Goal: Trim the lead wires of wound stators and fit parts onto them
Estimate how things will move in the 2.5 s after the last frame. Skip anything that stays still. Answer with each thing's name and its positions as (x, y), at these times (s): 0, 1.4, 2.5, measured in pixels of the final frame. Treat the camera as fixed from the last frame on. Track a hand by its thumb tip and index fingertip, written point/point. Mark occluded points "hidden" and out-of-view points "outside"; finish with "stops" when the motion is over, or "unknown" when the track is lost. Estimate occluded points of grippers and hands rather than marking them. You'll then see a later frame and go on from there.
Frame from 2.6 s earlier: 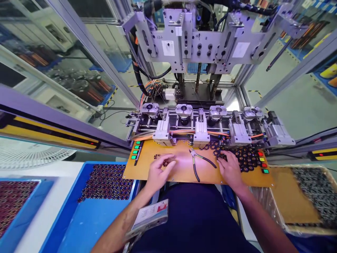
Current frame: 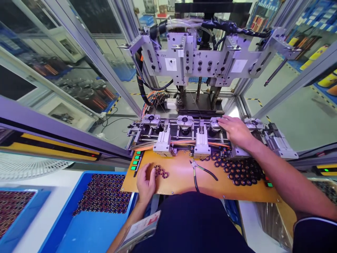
black unwound stator core: hidden (193, 182) (254, 121)
left hand: (154, 169)/(151, 164) (185, 189)/(185, 177) (157, 177)/(151, 170)
right hand: (226, 127)/(216, 123) (197, 187)/(195, 188) (257, 122)/(251, 124)

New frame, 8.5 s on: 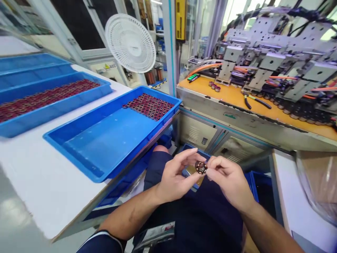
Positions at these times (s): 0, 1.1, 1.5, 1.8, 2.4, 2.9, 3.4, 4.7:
copper-wound stator with lead wires: (201, 167) (203, 176) (205, 176) (205, 177) (207, 181) (207, 182) (205, 180) (204, 186)
left hand: (204, 176)/(198, 150) (205, 188)/(209, 171) (205, 185)/(207, 170) (205, 185)/(208, 171) (207, 191)/(209, 176) (207, 192)/(211, 176) (204, 192)/(207, 172) (205, 201)/(210, 181)
right hand: (205, 172)/(210, 177) (207, 171)/(212, 181) (214, 171)/(216, 183) (215, 180)/(221, 190) (207, 167)/(213, 175) (211, 178)/(213, 186) (212, 179)/(214, 189) (217, 186)/(212, 188)

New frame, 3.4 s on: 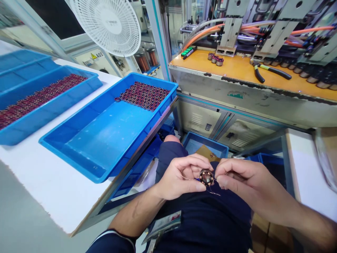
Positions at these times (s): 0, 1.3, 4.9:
copper-wound stator with lead wires: (207, 177) (206, 185) hidden
left hand: (207, 192)/(210, 169) (208, 204)/(214, 180) unknown
right hand: (216, 177)/(219, 188) (223, 187)/(217, 187) unknown

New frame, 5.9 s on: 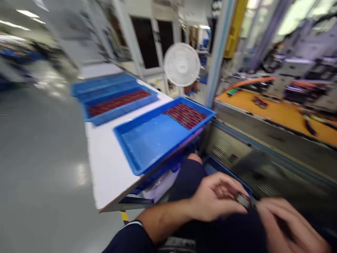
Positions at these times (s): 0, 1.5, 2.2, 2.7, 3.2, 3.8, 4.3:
copper-wound stator with lead wires: (243, 201) (247, 194) (245, 191) (244, 196) (237, 186) (236, 188) (229, 180)
left hand: (250, 225)/(239, 199) (248, 204)/(256, 191) (246, 199)/(249, 191) (242, 203)/(252, 200) (236, 193)/(231, 186) (231, 196)/(241, 189) (229, 187)/(233, 180)
right hand: (253, 210)/(247, 207) (247, 208)/(253, 198) (290, 208)/(290, 218) (262, 205)/(259, 214) (254, 191)/(241, 183) (250, 185)/(255, 204) (299, 122)/(319, 122)

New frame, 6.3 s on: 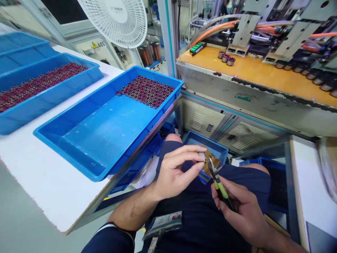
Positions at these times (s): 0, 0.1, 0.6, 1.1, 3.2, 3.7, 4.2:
yellow-and-black handled cutting pliers: (217, 182) (218, 180) (228, 183) (222, 185) hidden hidden (259, 68)
copper-wound stator with lead wires: (202, 157) (202, 157) (203, 163) (206, 165) (117, 102) (117, 94) (125, 81)
left hand: (203, 167)/(208, 161) (203, 166)/(207, 161) (203, 172)/(197, 162) (204, 173)/(203, 164) (123, 100)/(122, 101) (121, 92)/(117, 92) (135, 81)/(128, 73)
right hand: (217, 199)/(208, 180) (216, 196)/(208, 180) (232, 210)/(225, 181) (228, 214)/(221, 181) unknown

